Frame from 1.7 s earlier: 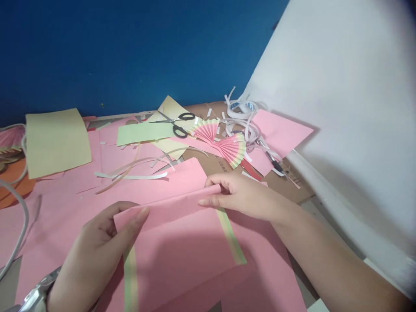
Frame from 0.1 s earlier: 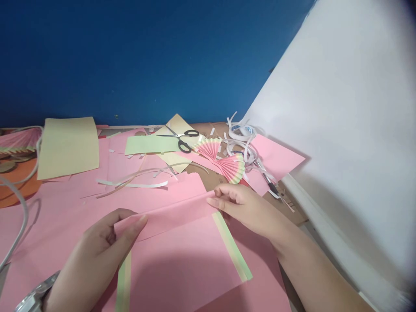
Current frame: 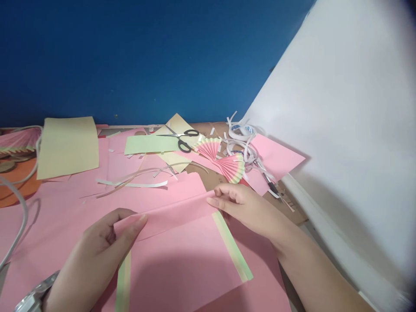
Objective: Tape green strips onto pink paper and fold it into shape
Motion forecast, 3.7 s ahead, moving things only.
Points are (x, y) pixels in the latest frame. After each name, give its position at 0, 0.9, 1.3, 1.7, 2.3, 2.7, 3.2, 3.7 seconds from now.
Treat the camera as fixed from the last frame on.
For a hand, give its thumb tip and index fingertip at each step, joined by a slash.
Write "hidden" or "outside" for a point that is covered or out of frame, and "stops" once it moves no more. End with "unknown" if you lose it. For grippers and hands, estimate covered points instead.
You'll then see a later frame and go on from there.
pink paper sheet with green and yellow edge strips: (178, 258) (187, 252) (197, 244) (199, 241) (197, 243) (195, 242) stops
left hand: (143, 217)/(141, 227) (144, 217)/(141, 232) (145, 219)/(132, 246) (145, 218)/(134, 245) (144, 215)/(134, 244) (142, 216)/(131, 243) stops
right hand: (210, 196)/(227, 209) (215, 193)/(231, 204) (220, 185)/(233, 198) stops

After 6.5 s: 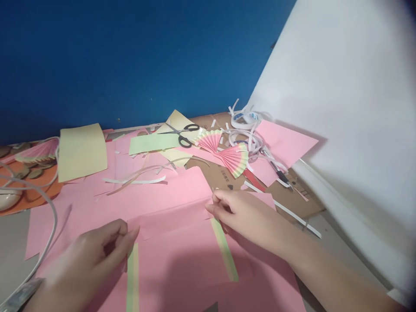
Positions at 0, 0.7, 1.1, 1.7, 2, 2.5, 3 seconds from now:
left hand: (137, 235)/(116, 255) (136, 234)/(141, 231) (136, 234)/(144, 232) (136, 236)/(144, 233) (135, 238)/(144, 232) (138, 241)/(154, 235) (134, 240)/(160, 231)
right hand: (214, 202)/(229, 217) (214, 204)/(216, 215) (215, 204)/(214, 218) (214, 203)/(217, 215) (215, 203)/(217, 216) (209, 215)/(206, 225) (215, 211)/(214, 223)

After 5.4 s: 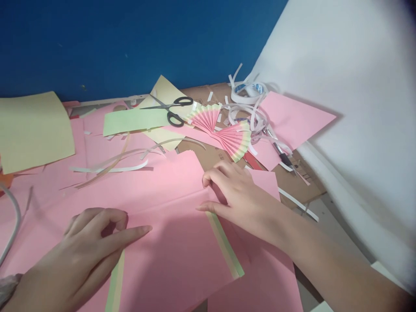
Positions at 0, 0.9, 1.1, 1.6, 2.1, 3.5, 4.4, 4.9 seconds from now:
left hand: (121, 237)/(147, 230) (144, 266)/(148, 231) (145, 263)/(150, 230) (144, 266)/(149, 230) (155, 261)/(163, 224) (159, 260)/(166, 220) (159, 258)/(167, 221) (156, 254)/(166, 220)
right hand: (203, 203)/(210, 193) (203, 203)/(210, 192) (204, 203)/(209, 195) (205, 201)/(209, 193) (206, 203)/(199, 212) (187, 225)/(176, 194) (203, 210)/(200, 173) (171, 238)/(166, 200)

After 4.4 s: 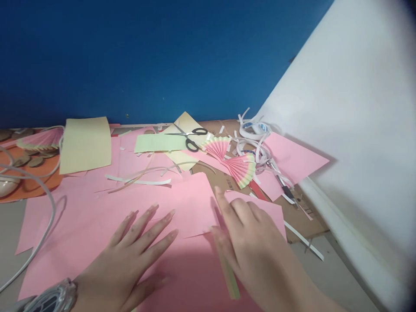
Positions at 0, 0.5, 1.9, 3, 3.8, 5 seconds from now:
pink paper sheet with green and yellow edge strips: (179, 263) (176, 268) (179, 267) (176, 257) (185, 244) (176, 251)
left hand: (167, 269)/(178, 234) (165, 265)/(178, 233) (166, 233)/(164, 218) (164, 245)/(162, 247) (127, 211)/(135, 217) (160, 274)/(161, 273)
right hand: (213, 227)/(212, 194) (180, 251)/(179, 214) (192, 234)/(191, 223) (193, 240)/(190, 246) (224, 188)/(227, 203) (191, 277)/(178, 236)

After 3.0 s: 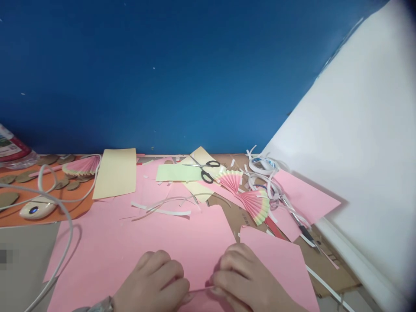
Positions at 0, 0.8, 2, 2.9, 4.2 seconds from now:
pink paper sheet with green and yellow edge strips: (200, 302) (212, 285) (201, 293) (193, 290) (187, 270)
left hand: (185, 285)/(183, 288) (158, 242)/(161, 249) outside (163, 242)/(166, 226) (176, 269)/(178, 232)
right hand: (219, 281)/(215, 288) (246, 225)/(248, 241) outside/(202, 275) (240, 297)/(214, 277) outside/(197, 257)

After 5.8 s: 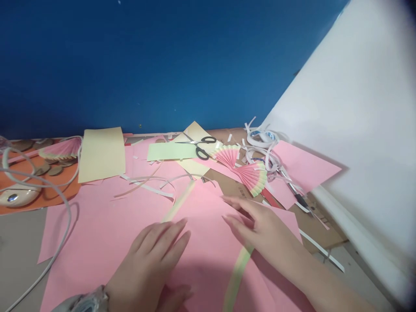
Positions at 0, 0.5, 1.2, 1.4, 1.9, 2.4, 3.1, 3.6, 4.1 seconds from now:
pink paper sheet with green and yellow edge strips: (203, 247) (202, 272) (209, 282) (199, 281) (193, 270) (198, 267) (185, 271) (184, 282) hidden
left hand: (185, 274)/(194, 239) (171, 241)/(170, 219) (172, 245)/(173, 248) (163, 235)/(168, 233) (152, 227)/(155, 220) (176, 268)/(174, 216) (173, 244)/(169, 216) (171, 252)/(166, 218) unknown
right hand: (230, 213)/(222, 199) (222, 233)/(202, 226) (231, 240)/(220, 212) (231, 228)/(230, 226) (247, 232)/(238, 233) (251, 239)/(240, 246) (200, 264)/(195, 235) (197, 252)/(187, 225) unknown

